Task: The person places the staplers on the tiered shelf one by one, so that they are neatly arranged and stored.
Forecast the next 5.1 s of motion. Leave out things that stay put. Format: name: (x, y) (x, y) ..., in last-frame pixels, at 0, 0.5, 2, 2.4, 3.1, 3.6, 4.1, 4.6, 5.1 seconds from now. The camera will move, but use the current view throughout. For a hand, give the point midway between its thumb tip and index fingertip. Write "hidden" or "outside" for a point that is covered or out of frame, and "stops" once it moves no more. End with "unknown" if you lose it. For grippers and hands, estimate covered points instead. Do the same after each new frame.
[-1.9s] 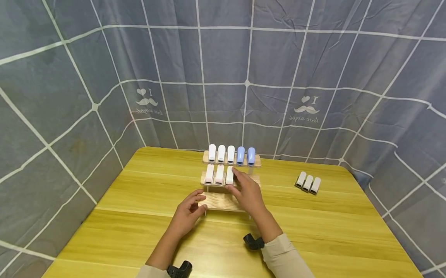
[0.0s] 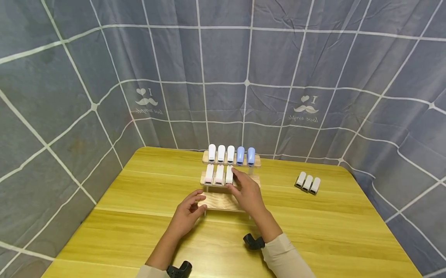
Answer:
right hand: (226, 177) (232, 181) (311, 183) stops

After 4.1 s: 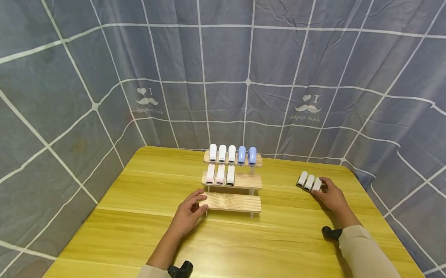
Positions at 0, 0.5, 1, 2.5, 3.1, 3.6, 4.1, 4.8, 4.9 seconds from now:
small white and green stapler: (316, 185) (317, 186) (315, 186) (288, 181) (273, 179) (258, 180) (248, 180) (240, 178) (240, 178)
right hand: (315, 184) (314, 185) (313, 184) (286, 181) (270, 179) (255, 180) (244, 181) (236, 180) (236, 180)

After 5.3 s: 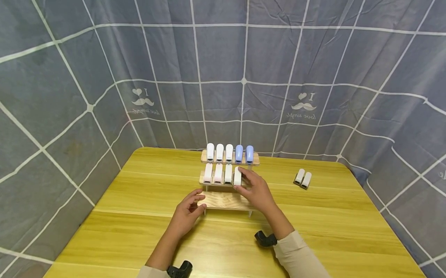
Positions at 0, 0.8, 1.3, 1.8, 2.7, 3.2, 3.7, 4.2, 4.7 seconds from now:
right hand: (233, 178) (235, 178) (235, 177) (235, 178) (234, 179) (234, 179) (234, 179) (244, 182) (271, 185)

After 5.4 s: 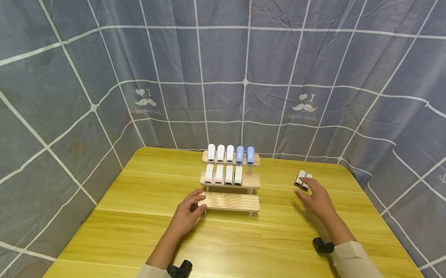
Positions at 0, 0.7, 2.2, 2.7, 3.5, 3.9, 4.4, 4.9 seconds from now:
small white and green stapler: (307, 180) (306, 182) (307, 182) (308, 181) (301, 182) (292, 180) (280, 178) (270, 179)
right hand: (296, 186) (305, 182) (305, 181) (306, 181) (299, 181) (290, 179) (278, 178) (267, 178)

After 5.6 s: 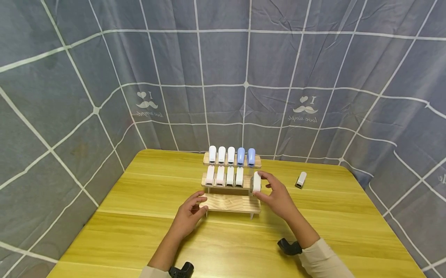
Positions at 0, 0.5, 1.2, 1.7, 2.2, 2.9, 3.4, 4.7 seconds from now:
small white and green stapler: (256, 183) (251, 182) (249, 180) stops
right hand: (253, 183) (248, 183) (246, 181) (245, 180) (246, 180) (246, 179) (246, 179) (264, 184)

